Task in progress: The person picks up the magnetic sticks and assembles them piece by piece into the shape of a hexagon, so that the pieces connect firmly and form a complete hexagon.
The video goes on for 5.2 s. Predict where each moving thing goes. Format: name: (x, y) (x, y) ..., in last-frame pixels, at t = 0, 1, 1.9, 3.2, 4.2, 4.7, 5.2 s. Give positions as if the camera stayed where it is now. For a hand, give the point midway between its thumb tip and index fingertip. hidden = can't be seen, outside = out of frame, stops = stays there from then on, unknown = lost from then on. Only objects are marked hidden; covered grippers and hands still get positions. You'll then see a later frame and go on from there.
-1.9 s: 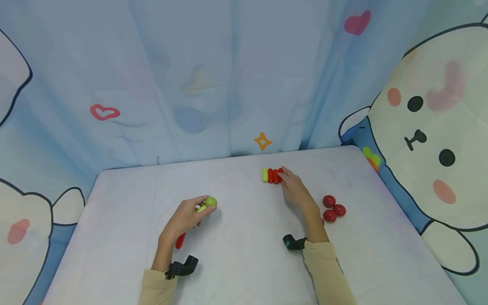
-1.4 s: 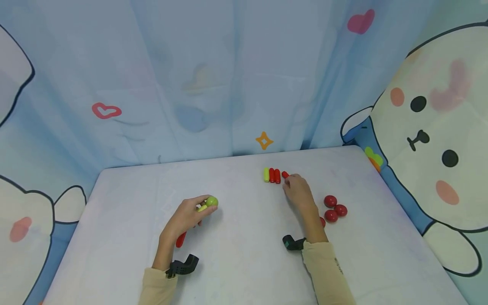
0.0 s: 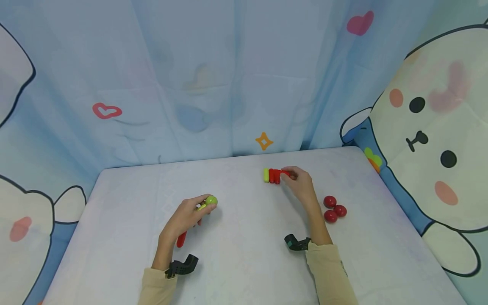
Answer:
chain of red, blue and green magnetic sticks and balls: (199, 212) (200, 210) (201, 210) (202, 210) (198, 215) (195, 221) (194, 221)
red magnetic stick: (284, 173) (252, 183) (235, 193) (229, 198) (223, 190) (216, 184) (214, 183)
left hand: (230, 201) (231, 200) (232, 201) (234, 201) (227, 196) (225, 189) (223, 187)
right hand: (293, 171) (266, 180) (248, 191) (245, 196) (249, 191) stops

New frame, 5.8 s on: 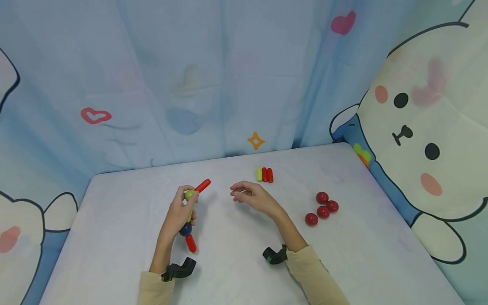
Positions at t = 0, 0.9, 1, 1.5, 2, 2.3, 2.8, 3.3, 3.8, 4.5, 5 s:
red magnetic stick: (203, 186) (199, 188) (201, 188) (200, 190) (198, 190) (197, 191) (199, 194) (197, 194) (198, 194) (202, 197) (204, 196)
red magnetic ball: (322, 197) (322, 197) (322, 197) (322, 197) (322, 197) (322, 197) (322, 197) (322, 197) (321, 196) (273, 173) (266, 173)
right hand: (246, 190) (247, 190) (248, 190) (249, 189) (253, 186) (277, 178) (320, 179) (330, 189) (329, 195) (285, 171) (278, 173)

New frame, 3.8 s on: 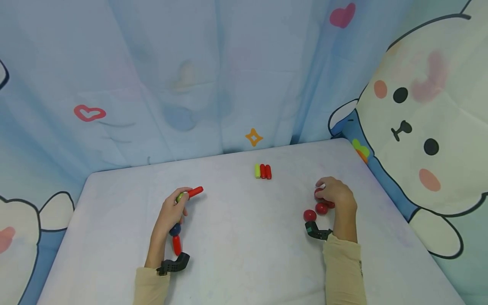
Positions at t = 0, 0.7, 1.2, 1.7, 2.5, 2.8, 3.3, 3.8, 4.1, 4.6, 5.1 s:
chain of red, blue and green magnetic sticks and balls: (177, 225) (180, 227) (182, 226) (182, 227) (182, 226) (182, 226) (185, 225) stops
red magnetic stick: (195, 191) (199, 194) (201, 194) (204, 196) (204, 197) (204, 197) (206, 197) (208, 198) stops
red magnetic ball: (319, 193) (271, 170) (264, 171) (246, 182) (235, 188) (232, 192) (228, 194) (227, 195) (227, 196) (223, 198) (222, 200)
left hand: (205, 190) (210, 192) (215, 194) (217, 195) (217, 196) (217, 196) (219, 195) (221, 196) stops
right hand: (327, 192) (283, 168) (276, 170) (258, 180) (248, 187) (245, 190) (242, 192) (240, 194) (240, 194) (237, 196) (235, 198)

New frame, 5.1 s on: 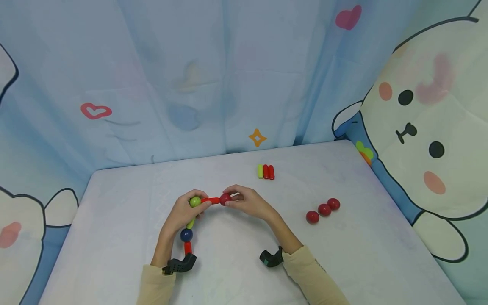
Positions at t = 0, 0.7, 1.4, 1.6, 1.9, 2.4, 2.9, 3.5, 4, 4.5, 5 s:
chain of red, blue and green magnetic sticks and balls: (189, 227) (189, 231) (187, 232) (184, 233) (183, 235) (186, 239) (185, 240) (182, 241) (183, 241) stops
red magnetic stick: (211, 201) (209, 203) (205, 201) (200, 201) (197, 203) (200, 206) (196, 205) (194, 205) (196, 205) (197, 208) (199, 209)
red magnetic ball: (226, 199) (223, 202) (217, 198) (211, 196) (210, 199) (213, 200) (207, 198) (205, 199) (207, 200) stops
right hand: (238, 197) (237, 201) (241, 197) (242, 196) (243, 195) (246, 193) (246, 193) (253, 187) (260, 182) (272, 174) (279, 172)

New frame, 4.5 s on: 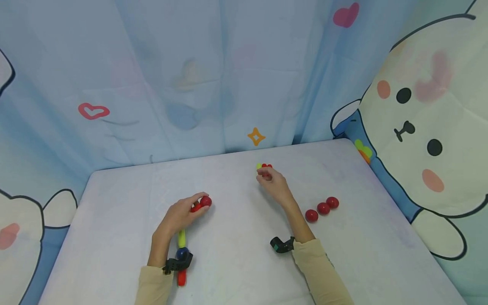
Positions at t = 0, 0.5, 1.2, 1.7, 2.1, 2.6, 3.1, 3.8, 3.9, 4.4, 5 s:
red magnetic stick: (270, 168) (270, 168) (270, 171) (272, 171) (274, 170) (277, 176) (267, 175) (234, 190) (234, 191) (230, 197) (227, 202)
right hand: (270, 174) (278, 171) (280, 174) (282, 175) (282, 177) (289, 181) (279, 174) (250, 188) (250, 189) (246, 194) (244, 199)

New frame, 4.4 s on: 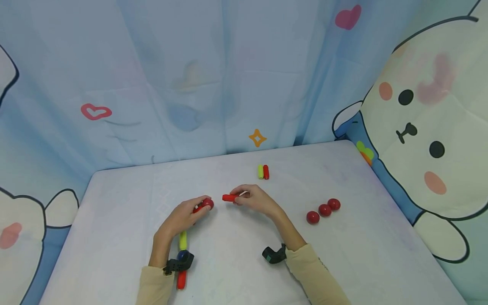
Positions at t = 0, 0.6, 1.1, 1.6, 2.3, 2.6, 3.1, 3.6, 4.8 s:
red magnetic ball: (208, 204) (208, 204) (208, 204) (208, 203) (208, 203) (208, 203) (206, 205) (201, 203) (198, 202)
red magnetic stick: (231, 198) (228, 203) (225, 205) (225, 205) (224, 205) (221, 205) (219, 207) (216, 202) (212, 202)
right hand: (247, 195) (245, 200) (242, 202) (241, 202) (241, 202) (239, 203) (238, 204) (242, 198) (249, 193)

